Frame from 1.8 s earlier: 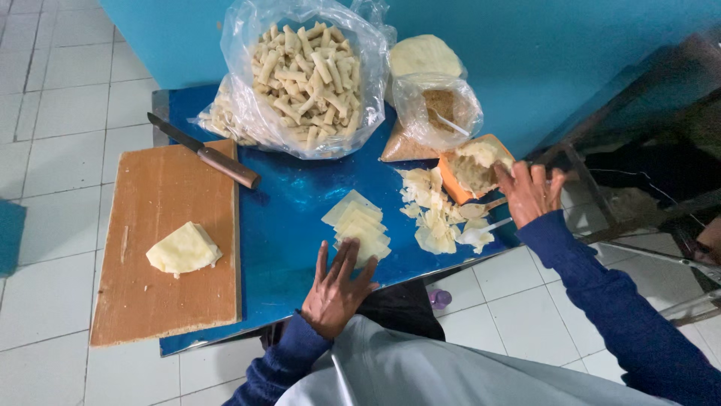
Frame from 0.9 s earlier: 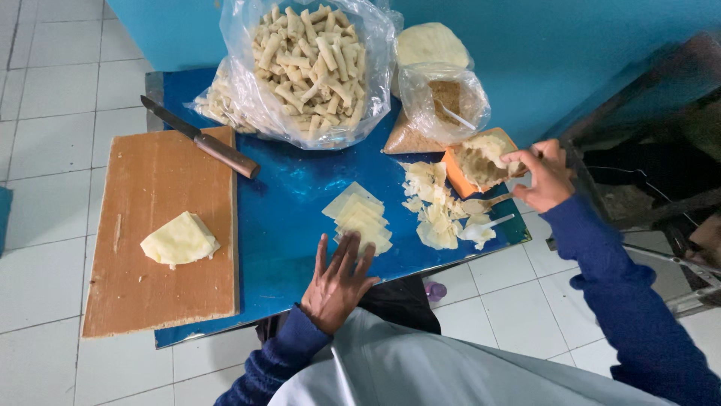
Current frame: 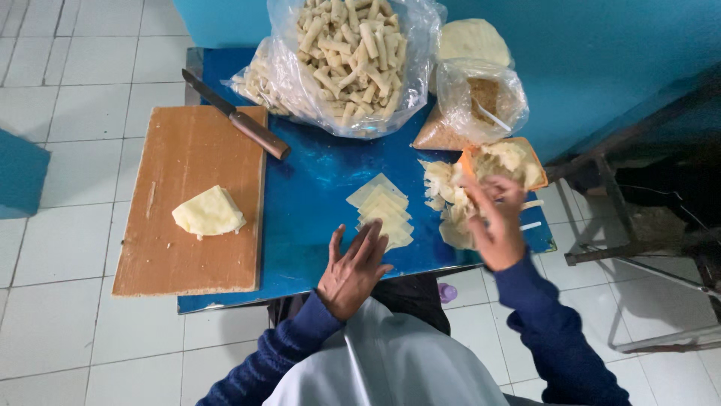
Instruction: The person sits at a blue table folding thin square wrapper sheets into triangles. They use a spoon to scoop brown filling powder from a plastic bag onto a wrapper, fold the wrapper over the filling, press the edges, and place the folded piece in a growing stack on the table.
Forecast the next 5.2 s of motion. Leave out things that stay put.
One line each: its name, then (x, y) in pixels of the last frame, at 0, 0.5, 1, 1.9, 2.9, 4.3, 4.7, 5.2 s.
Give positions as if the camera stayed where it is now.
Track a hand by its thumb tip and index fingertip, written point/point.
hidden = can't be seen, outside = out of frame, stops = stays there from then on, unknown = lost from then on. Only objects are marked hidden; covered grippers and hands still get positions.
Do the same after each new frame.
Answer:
thin square wrapper sheet: (391, 233) (391, 233) (391, 233) (391, 233) (391, 233) (391, 233) (391, 233) (433, 254)
left hand: (388, 270)/(384, 238) (398, 309)/(388, 278) (448, 323)/(440, 305) (431, 352)/(418, 327) (432, 314)/(418, 288) (396, 275)/(399, 248) (392, 281)/(403, 251) (396, 263)/(397, 241)
right hand: (466, 216)/(456, 183) (427, 270)/(400, 253) (478, 290)/(444, 277) (464, 283)/(428, 265) (546, 236)/(510, 206) (489, 214)/(477, 181) (491, 230)/(473, 204) (428, 256)/(427, 204)

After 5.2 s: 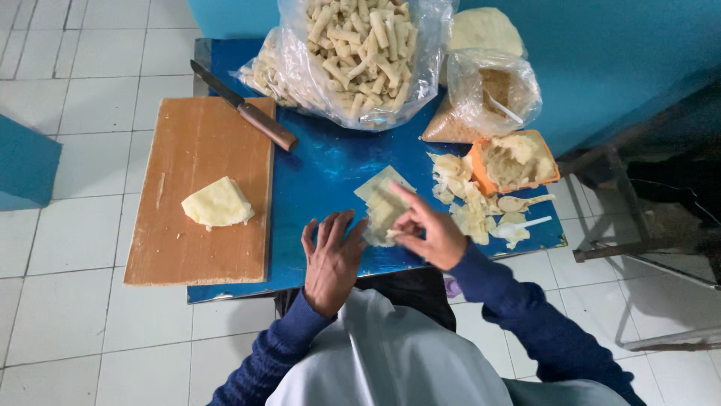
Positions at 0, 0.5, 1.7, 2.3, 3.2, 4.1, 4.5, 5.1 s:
white plastic spoon: (505, 111) (505, 111) (505, 111) (505, 111) (484, 116) (497, 121) (476, 148) (376, 237)
thin square wrapper sheet: (385, 230) (393, 230) (401, 248) (373, 238) stops
left hand: (363, 246)/(363, 221) (381, 266)/(398, 237) (383, 278)/(398, 250) (375, 266)/(392, 242) (353, 268)/(376, 243) (364, 258)/(368, 250) (346, 258)/(331, 248) (346, 248)/(337, 248)
right hand: (397, 238)/(396, 182) (405, 240)/(405, 192) (432, 269)/(404, 241) (470, 192)/(454, 187) (494, 108)/(487, 108) (515, 115)/(516, 111) (500, 153)/(495, 145) (412, 237)/(400, 231)

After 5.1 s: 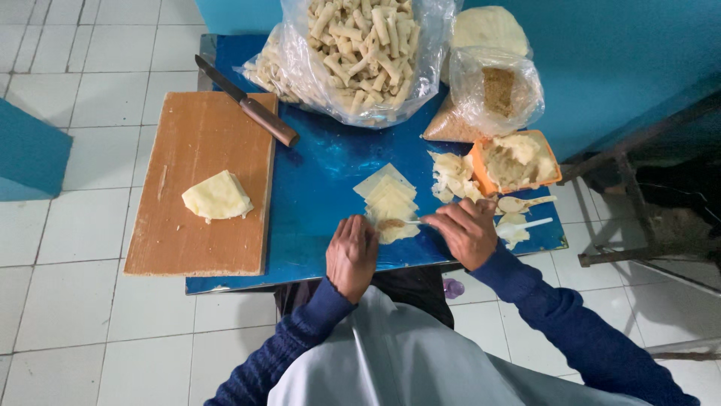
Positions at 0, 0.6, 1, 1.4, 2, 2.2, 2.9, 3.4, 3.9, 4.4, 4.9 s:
white plastic spoon: (404, 223) (409, 221) (514, 113) (511, 97) stops
left hand: (374, 234)/(366, 233) (381, 231)/(377, 224) (389, 239)/(383, 220) (389, 241)/(387, 216) (395, 246)/(389, 215) (393, 245)/(386, 217) (391, 240)/(389, 221) (384, 234)/(386, 221) (380, 217)/(384, 214) (388, 226)/(388, 217) (390, 220)/(393, 214)
right hand: (439, 225)/(427, 219) (446, 225)/(432, 220) (539, 134)/(537, 126) (451, 187)/(447, 180) (415, 232)/(412, 215) (412, 234)/(407, 213) (407, 224)/(399, 215) (405, 223)/(401, 212) (399, 217)/(397, 210) (402, 220)/(403, 208) (403, 219)/(404, 211)

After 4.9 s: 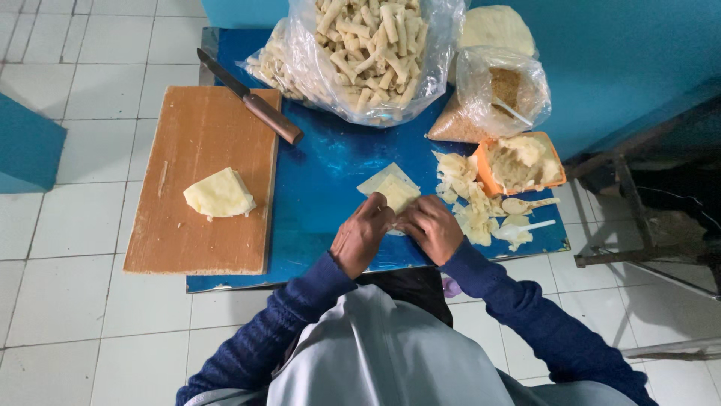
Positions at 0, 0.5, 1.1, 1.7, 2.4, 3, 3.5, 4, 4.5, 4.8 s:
white plastic spoon: (513, 112) (513, 112) (513, 112) (513, 112) (522, 111) (528, 107) (540, 107) (433, 213) (422, 228) (467, 194)
thin square wrapper sheet: (395, 223) (392, 221) (396, 206) (432, 148) hidden hidden hidden hidden hidden hidden
left hand: (388, 227)/(390, 221) (384, 232)/(385, 221) (390, 254)/(393, 233) (406, 260)/(412, 227) (405, 260)/(417, 230) (387, 228)/(376, 215) (386, 226)/(383, 222) (385, 226)/(379, 217) (389, 224)/(384, 210) (391, 225)/(388, 209)
right hand: (400, 226)/(402, 217) (412, 229)/(404, 216) (427, 210)/(400, 178) (435, 141)/(442, 96) (527, 119)/(532, 111) (544, 97)/(545, 103) (570, 109)/(567, 104) (471, 217)/(467, 211) (467, 240)/(457, 232) (519, 216)/(512, 210)

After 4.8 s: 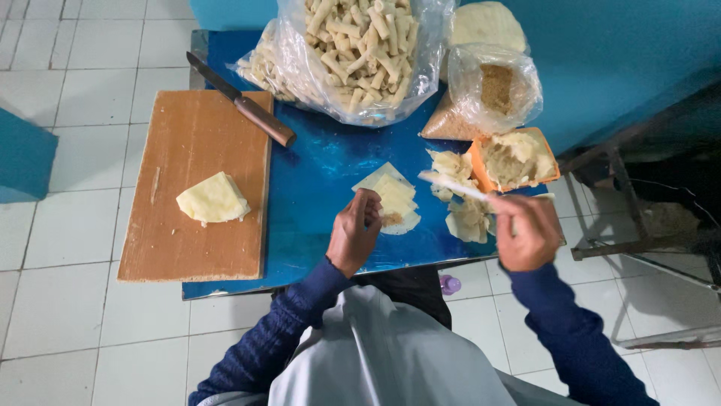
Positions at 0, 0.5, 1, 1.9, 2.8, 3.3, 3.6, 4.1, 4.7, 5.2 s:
white plastic spoon: (453, 185) (496, 97) stops
thin square wrapper sheet: (397, 221) (396, 219) (393, 219) (392, 211) (390, 212) (388, 212) (387, 211) (382, 196) (411, 150) hidden
left hand: (379, 219)/(375, 203) (380, 227)/(375, 208) (385, 241)/(388, 209) (382, 210)/(386, 208) (387, 203)/(386, 201) (386, 205)/(385, 201) (383, 200)/(384, 195) (384, 239)/(385, 214) (399, 242)/(401, 210) (401, 241)/(405, 211)
right hand: (505, 206)/(498, 200) (446, 198)/(440, 187) (416, 221)/(413, 208) (399, 205)/(401, 200) (394, 212)/(396, 206) (394, 210)/(391, 202) (404, 214)/(394, 200) (406, 190)/(384, 160) (406, 144)/(409, 102) (503, 45)/(497, 49)

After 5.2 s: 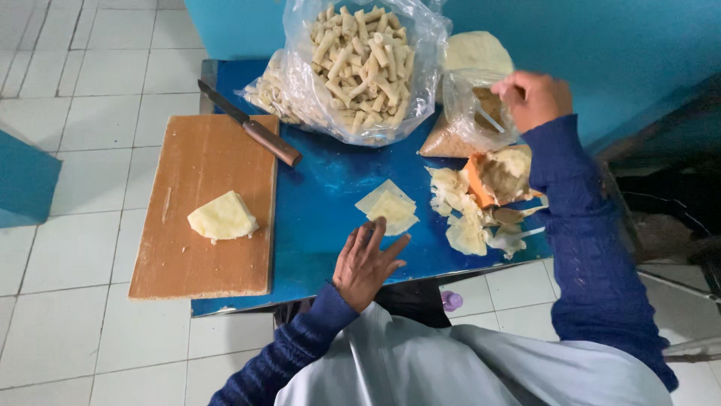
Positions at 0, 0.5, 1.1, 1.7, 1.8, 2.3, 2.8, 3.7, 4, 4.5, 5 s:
white plastic spoon: (488, 117) (489, 105) (506, 114) (482, 146) (440, 178) (402, 214) (456, 165) (492, 125) stops
left hand: (403, 263)/(406, 233) (399, 263)/(405, 233) (374, 235)/(363, 219) (372, 226)/(363, 218) (371, 228)/(363, 218) (373, 222)/(367, 218) (376, 216)/(372, 216) (386, 236)/(383, 211) (389, 236)/(385, 211) (389, 230)/(387, 215) (379, 206)/(384, 206)
right hand: (494, 77)/(488, 79) (496, 93)/(502, 98) (513, 104)/(514, 104) (502, 153)/(500, 150) (467, 186)/(463, 179) (431, 217)/(426, 211) (486, 178)/(483, 176) (412, 218)/(417, 209) (409, 227)/(404, 210) (398, 207)/(400, 204) (394, 215)/(389, 206)

